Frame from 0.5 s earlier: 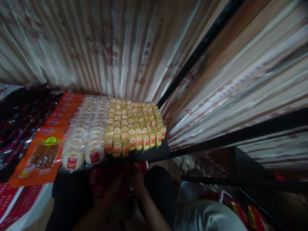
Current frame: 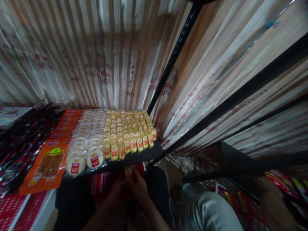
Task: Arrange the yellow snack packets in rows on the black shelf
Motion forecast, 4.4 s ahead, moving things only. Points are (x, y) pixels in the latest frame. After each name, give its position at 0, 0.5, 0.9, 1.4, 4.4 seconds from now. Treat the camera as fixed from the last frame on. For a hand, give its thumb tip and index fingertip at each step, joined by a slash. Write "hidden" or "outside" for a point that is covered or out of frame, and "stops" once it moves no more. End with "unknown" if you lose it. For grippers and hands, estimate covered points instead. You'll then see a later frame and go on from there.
yellow snack packet: (128, 173) (146, 163) (159, 148) (160, 140) (157, 140)
left hand: (129, 179)/(129, 177) (145, 167)/(145, 162) (156, 150)/(159, 150) (155, 144)/(155, 141) (124, 177)/(126, 177)
right hand: (131, 181)/(131, 170) (149, 168)/(148, 160) (159, 152)/(161, 145) (159, 142)/(163, 137) (127, 177)/(122, 173)

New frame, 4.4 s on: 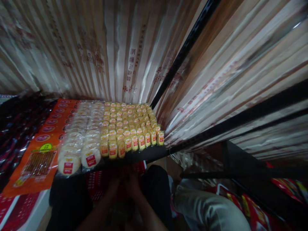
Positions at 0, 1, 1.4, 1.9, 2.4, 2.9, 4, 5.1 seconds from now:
yellow snack packet: hidden (122, 183) (123, 187) (134, 153) (130, 151) stops
left hand: (123, 175)/(125, 175) (120, 187)/(117, 182) (121, 184)/(120, 184) (126, 168)/(127, 162) (124, 167)/(129, 158) (124, 167)/(129, 158) (135, 172)/(136, 170) (124, 179)/(124, 176)
right hand: (126, 176)/(122, 171) (124, 191)/(120, 185) (124, 202)/(120, 181) (133, 158)/(135, 151) (130, 157)/(134, 151) (133, 156)/(132, 159) (132, 177)/(126, 167) (137, 190)/(136, 179)

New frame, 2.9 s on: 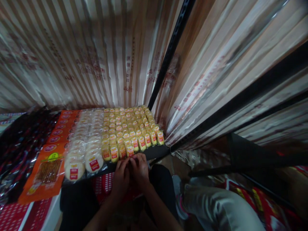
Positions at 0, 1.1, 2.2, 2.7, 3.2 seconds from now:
yellow snack packet: hidden hidden (134, 182) (139, 178) (145, 167)
left hand: (126, 169)/(130, 159) (139, 174)/(139, 172) (127, 180)/(126, 178) unknown
right hand: (134, 158)/(133, 160) (136, 179)/(130, 170) (139, 189)/(137, 179) (142, 167)/(141, 164) (145, 168)/(147, 160)

